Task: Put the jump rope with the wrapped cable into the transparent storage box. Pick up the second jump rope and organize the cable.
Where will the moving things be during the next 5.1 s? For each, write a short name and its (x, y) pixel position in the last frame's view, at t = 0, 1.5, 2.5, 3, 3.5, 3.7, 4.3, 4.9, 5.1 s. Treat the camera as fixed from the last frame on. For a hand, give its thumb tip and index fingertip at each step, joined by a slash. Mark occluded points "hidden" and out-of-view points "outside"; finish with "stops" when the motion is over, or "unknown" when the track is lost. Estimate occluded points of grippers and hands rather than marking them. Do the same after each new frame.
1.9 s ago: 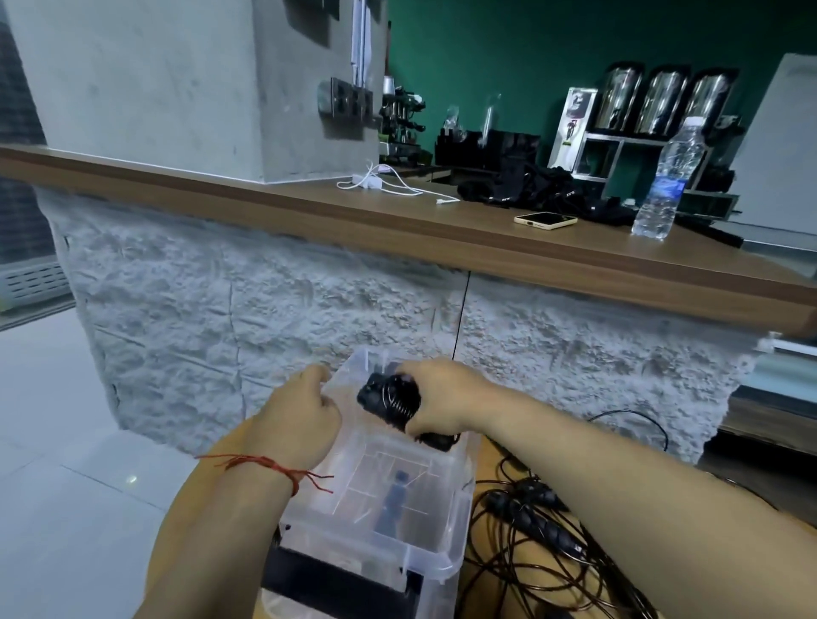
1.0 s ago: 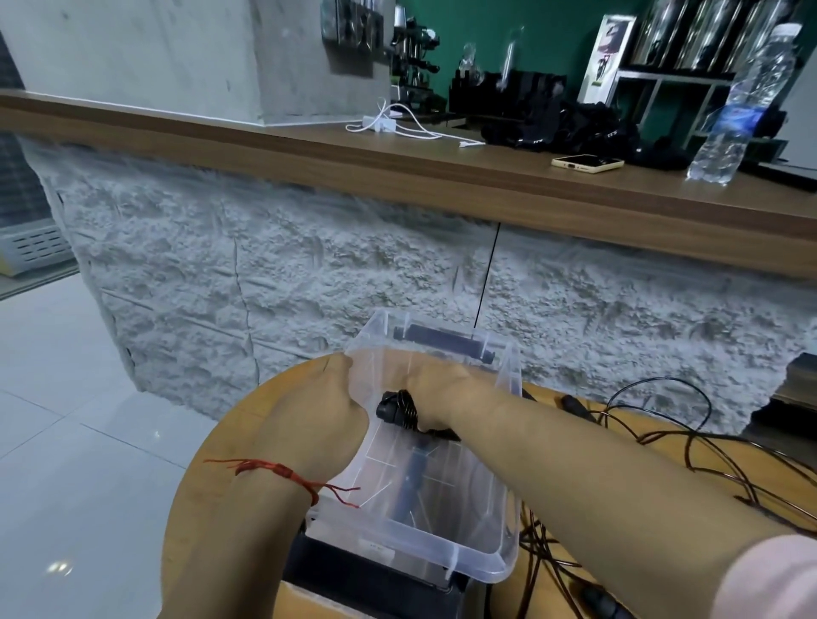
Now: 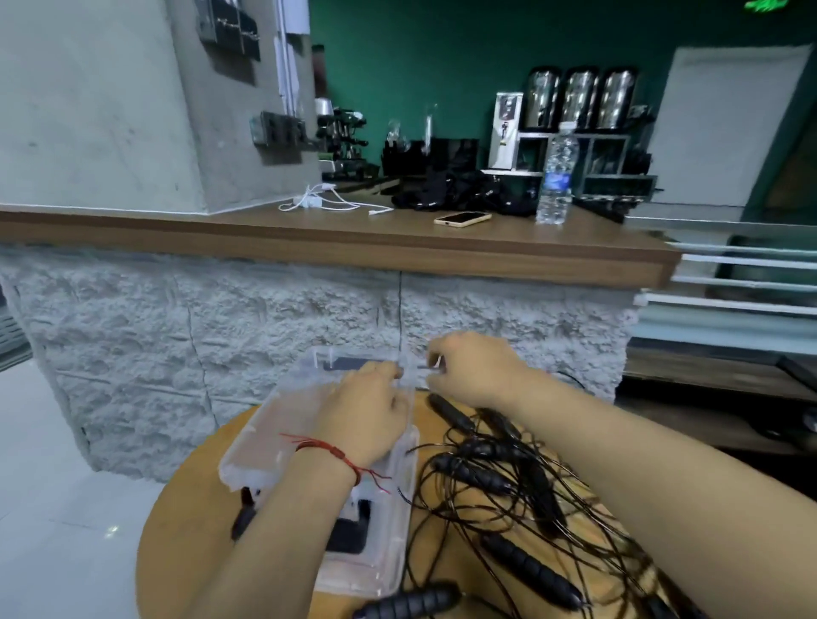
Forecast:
transparent storage box: (313, 447) (343, 448) stops
black jump rope with foam handles: hidden (647, 491) (626, 443) (554, 553) (554, 593) (523, 555) (517, 529) (461, 474) (514, 398)
left hand: (396, 392)/(400, 374) (539, 559)/(536, 533) (533, 541)/(540, 526) (547, 461)/(565, 477) (593, 564)/(574, 602) (518, 469)/(536, 488) (561, 449)/(569, 442) (458, 402)/(495, 414) (503, 413)/(541, 411)
right hand: (429, 374)/(432, 368) (619, 562)/(615, 534) (621, 454)/(631, 452) (562, 559)/(552, 554) (580, 433)/(555, 429) (570, 430)/(558, 444) (556, 478)/(552, 431) (595, 429)/(590, 450) (623, 351)/(604, 365)

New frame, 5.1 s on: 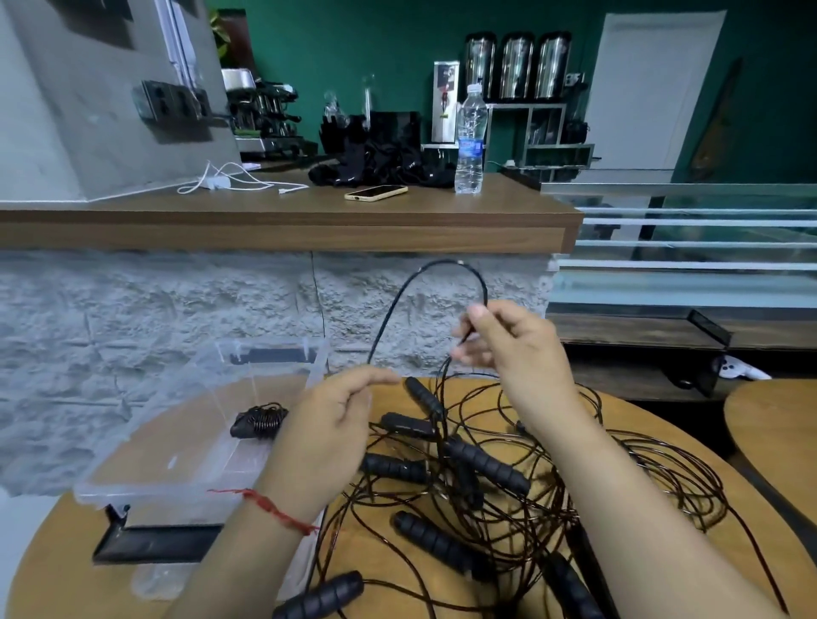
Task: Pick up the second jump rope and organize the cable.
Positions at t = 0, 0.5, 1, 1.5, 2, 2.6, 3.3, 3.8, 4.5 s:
black jump rope with foam handles: (370, 370) (391, 351) (329, 375) (396, 350) (368, 380) (263, 318) (392, 422) (321, 349) (262, 340)
left hand: (365, 387)/(400, 380) (408, 328)/(423, 367) (347, 257)/(363, 304) (442, 355)/(439, 371) (406, 311)/(414, 357) (234, 167)/(273, 217) (430, 327)/(435, 344) (310, 239)/(328, 264) (320, 246)/(304, 287)
right hand: (476, 311)/(461, 327) (433, 361)/(418, 314) (441, 378)/(459, 407) (420, 226)/(405, 252) (435, 271)/(424, 254) (453, 401)/(459, 439) (416, 359)/(435, 397) (456, 387)/(460, 412) (495, 405)/(506, 429)

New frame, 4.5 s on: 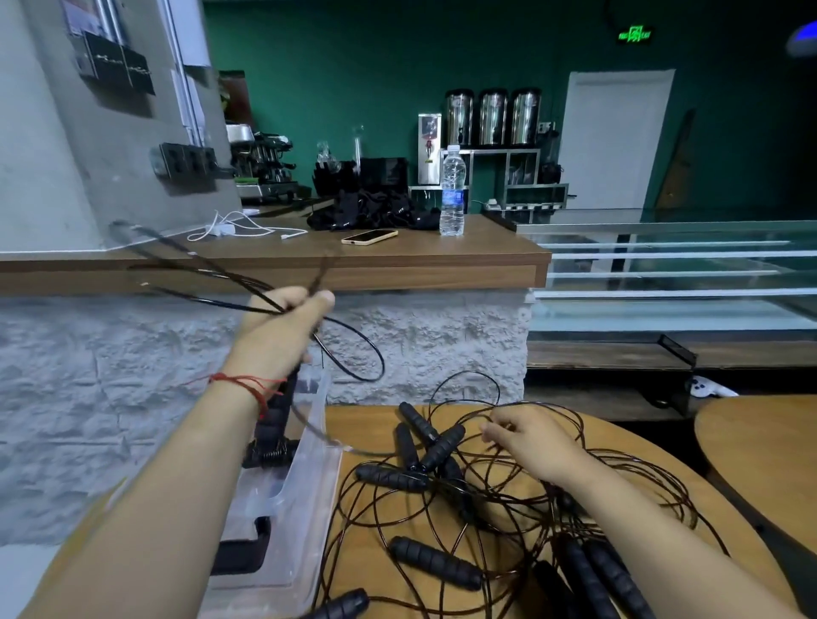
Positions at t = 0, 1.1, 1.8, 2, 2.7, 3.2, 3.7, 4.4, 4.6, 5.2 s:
black jump rope with foam handles: (281, 370) (299, 339) (400, 413) (428, 416) (387, 369) (374, 370) (357, 369) (476, 446) (508, 434) (488, 439)
left hand: (331, 291)/(317, 324) (258, 239)/(271, 262) (437, 404)/(427, 429) (404, 448)/(412, 449) (411, 324)/(399, 356) (394, 299)/(394, 329) (352, 271)/(363, 299) (497, 331)/(496, 353) (568, 342)/(521, 338) (473, 332)/(487, 326)
right hand: (481, 423)/(492, 444) (505, 442)/(522, 466) (470, 406)/(495, 434) (462, 409)/(479, 431) (483, 443)/(476, 417) (443, 458)/(437, 411) (459, 456)/(464, 443) (486, 419)/(473, 437) (523, 415)/(508, 424) (503, 413)/(489, 419)

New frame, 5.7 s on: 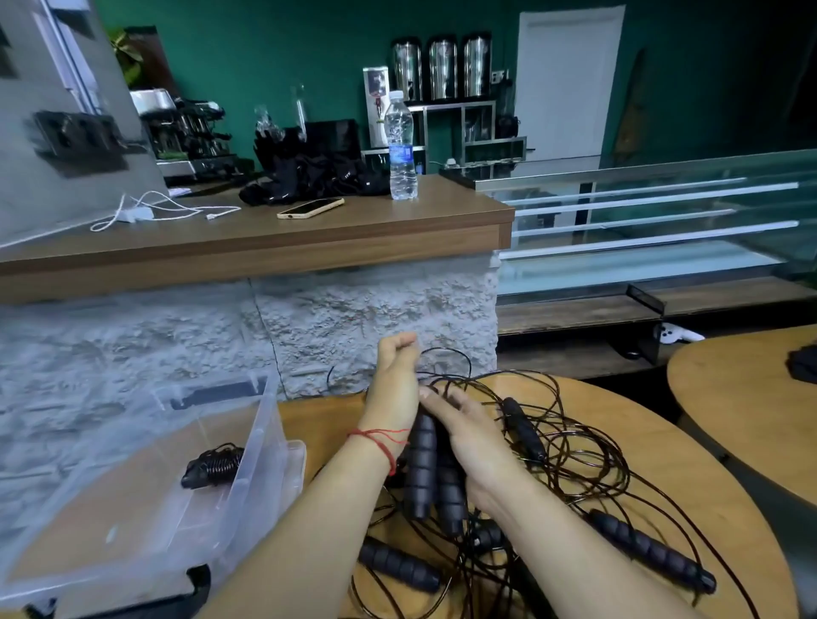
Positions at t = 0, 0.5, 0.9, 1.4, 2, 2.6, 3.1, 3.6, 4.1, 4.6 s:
black jump rope with foam handles: (434, 466) (441, 386) (334, 359) (30, 349) (291, 369) (408, 350) (129, 337) (345, 330) (384, 332) (415, 386)
left hand: (415, 350)/(418, 339) (435, 445)/(418, 350) (311, 405)/(311, 378) (117, 351)/(106, 352) (324, 373)/(325, 376) (455, 374)/(446, 379) (191, 337)/(179, 345) (367, 368)/(355, 354) (402, 354)/(384, 348) (420, 411)/(415, 385)
right hand: (417, 386)/(415, 395) (444, 349)/(446, 346) (535, 315)/(530, 322) (569, 295)/(564, 283) (519, 274)/(497, 277) (462, 284)/(446, 293) (559, 289)/(561, 284) (557, 311)/(544, 306) (571, 329)/(570, 333) (469, 342)/(458, 326)

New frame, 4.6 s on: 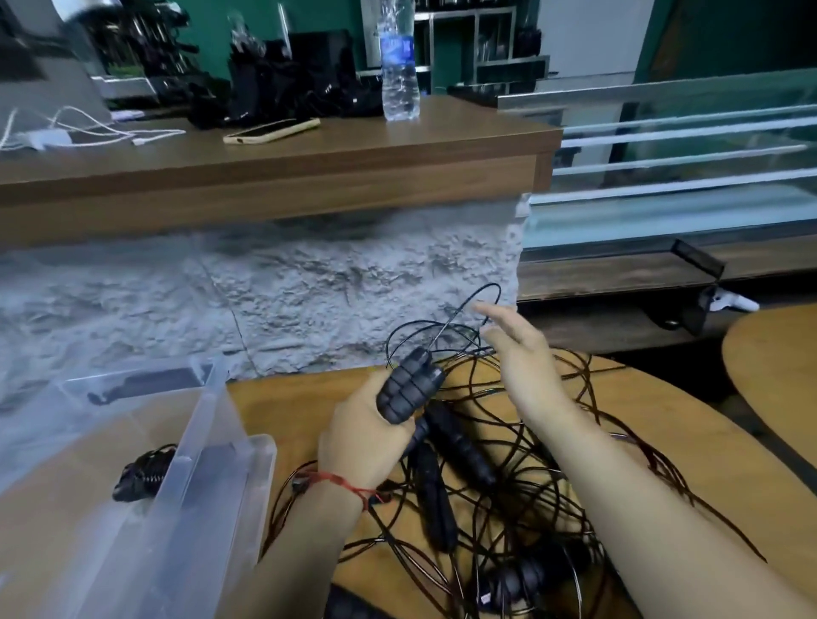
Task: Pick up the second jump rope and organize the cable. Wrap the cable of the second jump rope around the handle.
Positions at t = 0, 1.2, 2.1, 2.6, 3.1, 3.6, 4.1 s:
black jump rope with foam handles: (408, 387) (394, 398) (395, 406) (400, 406) (377, 398) (346, 396) (347, 400)
left hand: (414, 422)/(409, 384) (362, 428)/(373, 387) (373, 421)/(374, 391) (403, 429)/(388, 397) (376, 417)/(373, 402) (374, 401)/(376, 387) (366, 389)/(376, 371)
right hand: (483, 328)/(469, 306) (444, 357)/(464, 391) (389, 412)/(397, 380) (393, 407)/(402, 379) (412, 378)/(418, 373) (415, 380)/(428, 406) (392, 411)/(400, 422)

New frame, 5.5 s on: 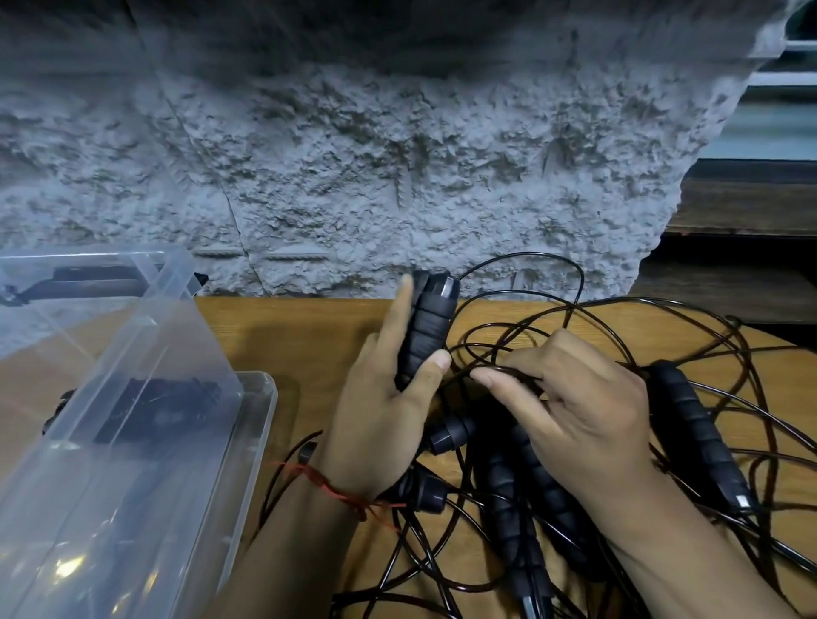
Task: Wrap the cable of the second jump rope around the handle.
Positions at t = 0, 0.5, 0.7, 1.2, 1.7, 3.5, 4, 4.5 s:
black jump rope with foam handles: (425, 332) (461, 337) (474, 357) (480, 356) (495, 394) (403, 336) (406, 343) (458, 361)
left hand: (441, 350)/(410, 273) (456, 336)/(462, 290) (534, 410)/(490, 299) (481, 382)/(509, 347) (473, 396)/(475, 372) unknown
right hand: (487, 367)/(506, 365) (497, 358)/(512, 357) (496, 358)/(509, 356) (474, 375)/(491, 361) (514, 367)/(526, 359) (459, 387)/(473, 406) (449, 410)/(455, 410) (459, 394)/(464, 382)

